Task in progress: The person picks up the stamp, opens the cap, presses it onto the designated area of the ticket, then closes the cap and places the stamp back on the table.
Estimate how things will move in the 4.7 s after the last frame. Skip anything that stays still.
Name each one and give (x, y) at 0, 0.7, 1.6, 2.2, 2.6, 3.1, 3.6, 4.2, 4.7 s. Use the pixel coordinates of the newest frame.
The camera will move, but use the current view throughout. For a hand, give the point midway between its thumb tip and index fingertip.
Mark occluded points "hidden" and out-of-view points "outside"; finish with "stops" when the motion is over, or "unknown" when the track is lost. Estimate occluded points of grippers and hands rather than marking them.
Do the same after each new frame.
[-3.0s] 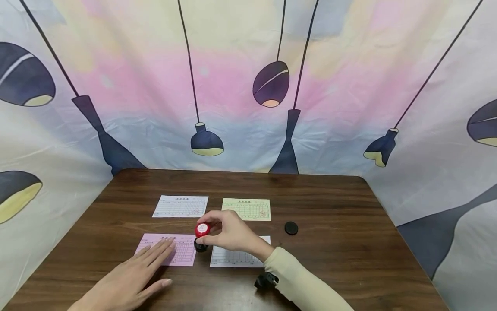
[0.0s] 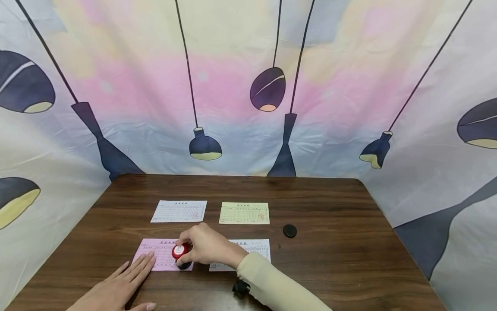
red-handled stamp with black base: (181, 256) (180, 256) (178, 255) (177, 249) (208, 233) (227, 234) (247, 242) (259, 246) (263, 250)
left hand: (149, 282) (147, 287) (146, 286) (148, 286) (148, 281) (153, 272) (186, 272) (212, 285) (210, 292)
right hand: (169, 259) (174, 262) (173, 259) (170, 253) (198, 233) (217, 235) (235, 244) (248, 244) (251, 251)

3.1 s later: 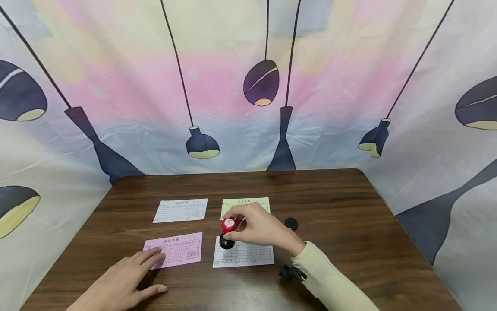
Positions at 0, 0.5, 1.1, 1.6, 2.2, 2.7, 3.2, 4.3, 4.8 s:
red-handled stamp with black base: (228, 232) (248, 239) (261, 242) (264, 245) (263, 247) stops
left hand: (158, 273) (190, 271) (216, 283) (215, 289) stops
right hand: (218, 233) (236, 241) (249, 240) (253, 247) (252, 250) (252, 250) (252, 251) (256, 255) (256, 254)

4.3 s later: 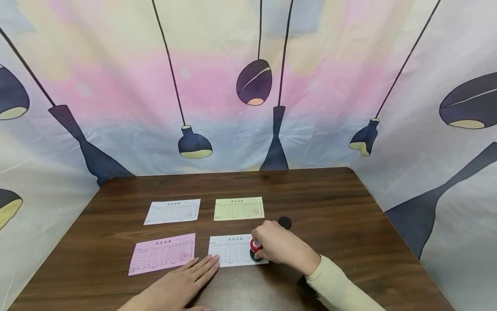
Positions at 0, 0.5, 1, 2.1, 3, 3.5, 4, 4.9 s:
red-handled stamp with black base: (256, 249) (255, 249) (256, 249) (297, 201) (308, 190) (318, 186) stops
left hand: (209, 289) (209, 289) (209, 290) (216, 279) (242, 244) (267, 234) (284, 228) (286, 223)
right hand: (250, 254) (250, 254) (249, 254) (291, 201) (304, 189) (315, 185) stops

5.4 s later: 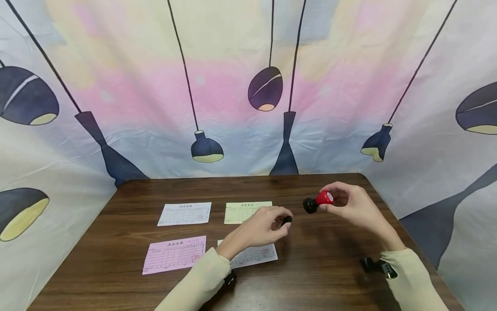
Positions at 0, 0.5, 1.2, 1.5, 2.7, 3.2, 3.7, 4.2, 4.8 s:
red-handled stamp with black base: (319, 202) (304, 212) (291, 223) (290, 224) (286, 224) (284, 225) (285, 223) (284, 217) (291, 212)
round black stamp cap: (287, 221) (272, 213) (270, 222) (270, 221) (270, 222) (268, 224) (269, 222) (268, 219) (281, 219)
left hand: (285, 224) (270, 214) (264, 224) (264, 223) (264, 224) (263, 225) (262, 223) (261, 220) (260, 219)
right hand: (315, 202) (304, 214) (292, 228) (290, 229) (285, 230) (283, 231) (284, 227) (285, 216) (289, 208)

